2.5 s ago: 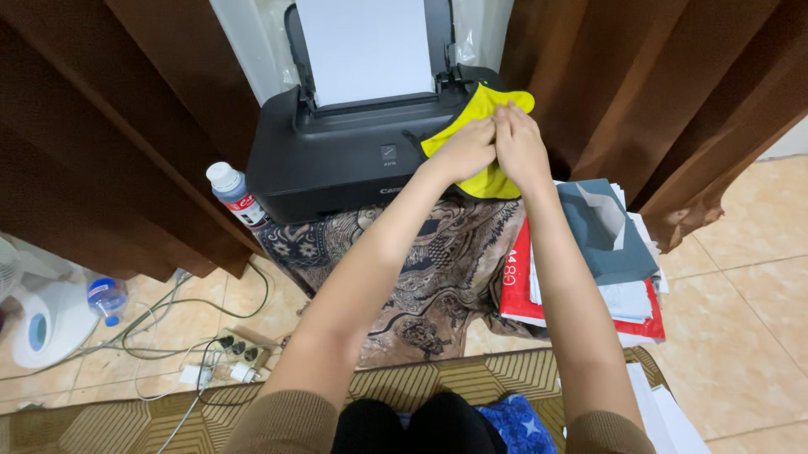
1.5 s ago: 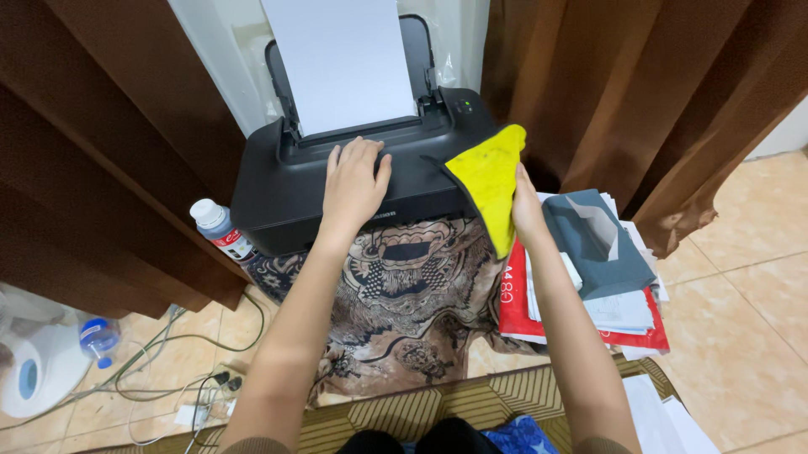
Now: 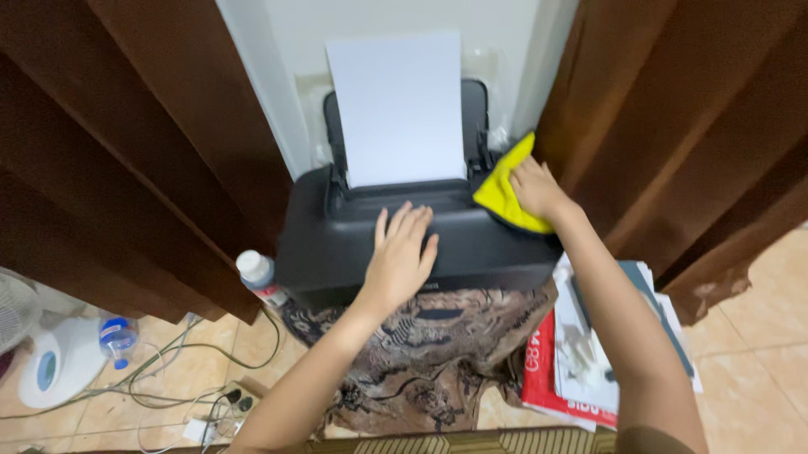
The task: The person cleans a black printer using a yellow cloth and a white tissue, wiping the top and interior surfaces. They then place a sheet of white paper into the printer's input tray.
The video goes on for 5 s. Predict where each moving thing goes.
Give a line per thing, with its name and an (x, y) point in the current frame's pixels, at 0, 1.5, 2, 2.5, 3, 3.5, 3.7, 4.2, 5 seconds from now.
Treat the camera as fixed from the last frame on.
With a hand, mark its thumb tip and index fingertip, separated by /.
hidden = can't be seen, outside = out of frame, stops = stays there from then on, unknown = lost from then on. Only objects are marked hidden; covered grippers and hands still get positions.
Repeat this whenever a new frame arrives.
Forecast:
yellow and grey cloth: (504, 192) (450, 168) (423, 181) (444, 231) (460, 234) (460, 234) (460, 234) (460, 234) (432, 232)
white tissue: (638, 312) (638, 312) (638, 312) (638, 312) (655, 309) (673, 306) (720, 255) (604, 189) (327, 148)
left hand: (433, 236)/(427, 211) (361, 140)/(374, 138) (394, 157)/(393, 155) (408, 214)/(385, 186) (644, 304)/(656, 288) (640, 296)/(650, 285) (680, 272)/(672, 261) (574, 199)/(574, 175) (300, 140)/(296, 125)
right hand: (513, 175)/(510, 164) (466, 121)/(453, 108) (443, 146)/(438, 141) (461, 187)/(466, 176) (686, 257)/(704, 244) (685, 309)/(688, 297) (734, 266)/(727, 246) (623, 151)/(620, 138) (411, 269)/(391, 241)

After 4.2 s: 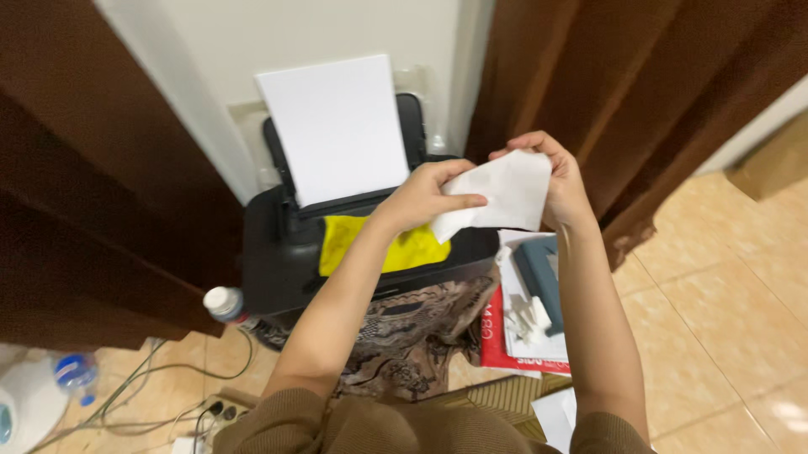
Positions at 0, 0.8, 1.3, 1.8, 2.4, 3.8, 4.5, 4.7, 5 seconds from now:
yellow and grey cloth: (391, 248) (367, 241) (430, 170) (400, 177) (395, 175) (382, 226) (378, 226) (380, 223) (425, 144)
white tissue: (502, 195) (247, 167) (278, 164) (286, 181) (283, 177) (393, 314) (390, 315) (397, 333) (343, 317)
stack of white paper sheets: (337, 131) (337, 131) (337, 131) (336, 136) (336, 126) (349, 259) (346, 259) (356, 254) (356, 254)
left hand: (482, 202)/(482, 179) (221, 164)/(214, 148) (282, 154)/(275, 150) (285, 168)/(282, 163) (280, 157)/(280, 151) (365, 308)/(370, 305) (359, 310)/(364, 302) (375, 320)/(385, 314) (323, 293)/(332, 283)
right hand: (518, 155)/(515, 144) (353, 276)/(330, 253) (435, 141)/(441, 135) (399, 142)/(406, 136) (396, 138)/(398, 134) (350, 202)/(350, 195) (343, 203)/(343, 194) (350, 189)/(349, 183) (454, 99)/(447, 97)

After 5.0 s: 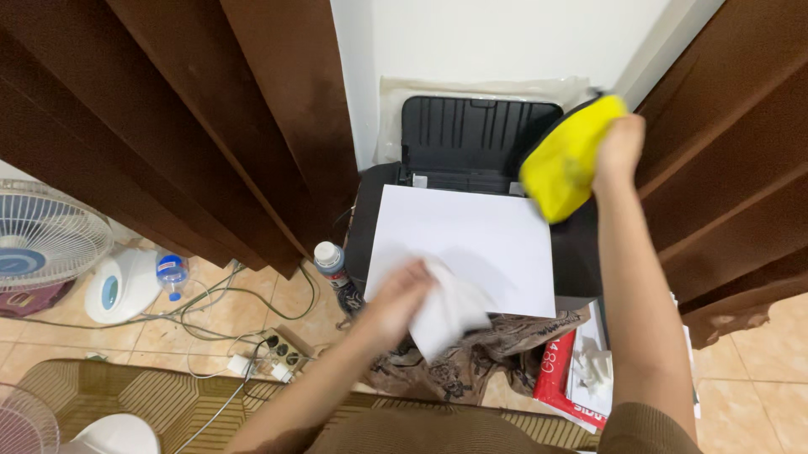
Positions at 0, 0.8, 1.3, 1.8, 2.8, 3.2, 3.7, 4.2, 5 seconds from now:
yellow and grey cloth: (568, 158) (469, 165) (426, 164) (428, 165) (454, 170) (508, 171) (474, 172) (482, 172) (529, 151)
white tissue: (446, 311) (391, 149) (386, 146) (391, 141) (415, 159) (425, 166) (434, 170) (444, 174) (477, 157)
left hand: (434, 281)/(443, 274) (373, 148)/(371, 139) (375, 154)/(372, 142) (386, 153)/(379, 138) (424, 170)/(426, 163) (413, 160)/(419, 162) (439, 166)/(442, 165) (440, 175)/(434, 165) (501, 125)/(503, 103)
right hand: (624, 118)/(612, 114) (465, 173)/(467, 161) (433, 170)/(426, 157) (435, 170)/(426, 155) (466, 176)/(456, 165) (519, 174)/(511, 163) (479, 178)/(480, 161) (488, 181)/(494, 165) (536, 126)/(547, 98)

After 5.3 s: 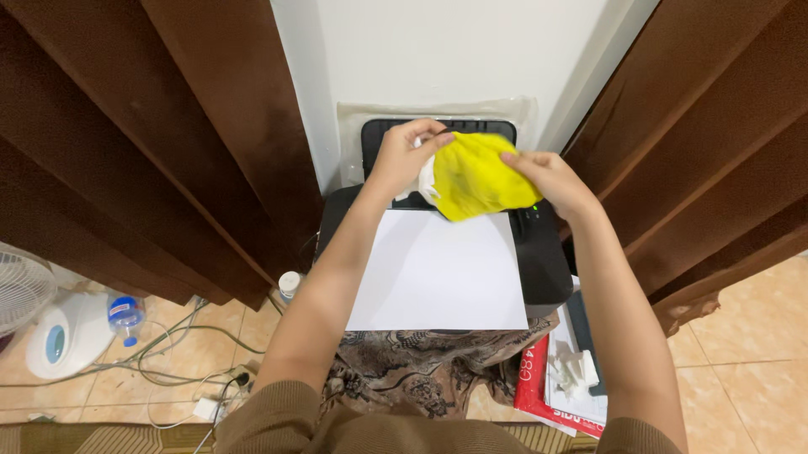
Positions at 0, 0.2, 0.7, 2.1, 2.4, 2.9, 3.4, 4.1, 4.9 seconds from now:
yellow and grey cloth: (480, 174) (463, 182) (585, 145) (512, 201) (509, 203) (489, 201) (478, 202) (486, 202) (529, 178)
white tissue: (425, 178) (445, 177) (387, 180) (396, 212) (398, 213) (388, 205) (386, 205) (387, 204) (479, 187)
left hand: (451, 139)/(447, 138) (472, 154)/(474, 145) (399, 151)/(397, 138) (390, 197)/(390, 198) (391, 197)/(391, 198) (378, 192)/(385, 184) (375, 192)/(382, 183) (375, 189)/(382, 182) (497, 164)/(499, 142)
right hand: (498, 156)/(499, 162) (491, 170)/(504, 131) (632, 109)/(636, 107) (477, 204)/(471, 200) (453, 202)/(447, 202) (431, 204)/(424, 203) (429, 202)/(423, 200) (436, 199)/(434, 198) (570, 150)/(554, 144)

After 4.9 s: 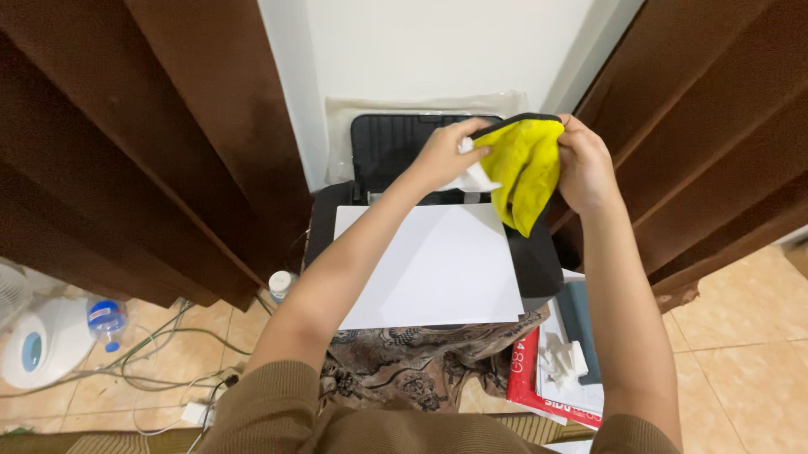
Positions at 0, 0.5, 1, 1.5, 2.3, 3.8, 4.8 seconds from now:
yellow and grey cloth: (523, 164) (527, 121) (500, 166) (486, 169) (443, 172) (490, 151) (496, 170)
white tissue: (472, 173) (492, 166) (380, 191) (382, 205) stops
left hand: (490, 150)/(493, 127) (524, 107)/(528, 103) (368, 154)/(367, 151) (371, 175)/(369, 166) (367, 177)/(366, 164) (370, 180)/(365, 145) (371, 181)/(365, 146)
right hand: (564, 135)/(548, 129) (515, 138)/(533, 102) (501, 156)/(493, 143) (487, 165)/(477, 160) (396, 182)/(388, 178) (497, 143)/(498, 119) (503, 155)/(501, 147)

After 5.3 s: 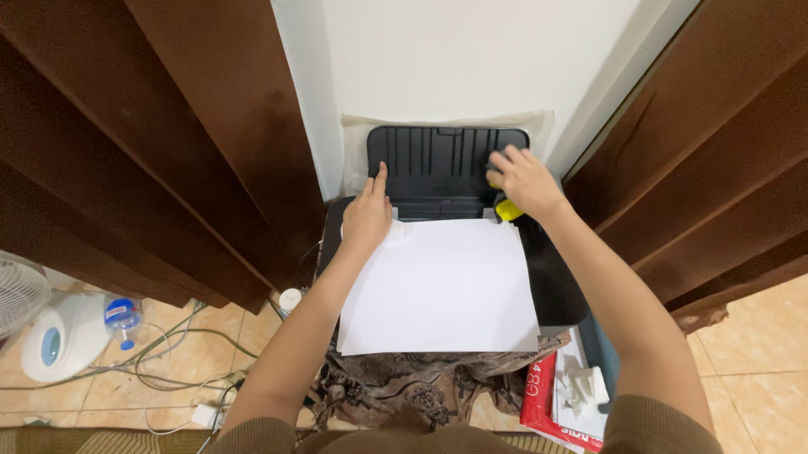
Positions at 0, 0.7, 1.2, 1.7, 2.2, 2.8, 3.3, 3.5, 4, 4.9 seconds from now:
yellow and grey cloth: (505, 193) (502, 182) (498, 184) (494, 185) (496, 183) (491, 192) (492, 191) (494, 192) (489, 193) (485, 178)
white tissue: (394, 230) (375, 150) (387, 160) (385, 155) (406, 141) (406, 170) (403, 156) (405, 171) (402, 170) (413, 145)
left hand: (385, 201)/(381, 164) (354, 144)/(350, 117) (371, 162)/(378, 154) (370, 150)/(373, 142) (388, 141)/(392, 133) (384, 171)/(387, 166) (389, 148)/(389, 150) (388, 165)/(388, 164) (387, 161)/(389, 158) (399, 140)/(400, 138)
right hand: (505, 183)/(493, 173) (507, 166)/(490, 152) (503, 170)/(490, 155) (496, 162)/(486, 145) (496, 157)/(486, 140) (490, 180)/(479, 166) (492, 173)/(480, 157) (491, 176)/(481, 162) (488, 176)/(475, 162) (480, 152)/(469, 137)

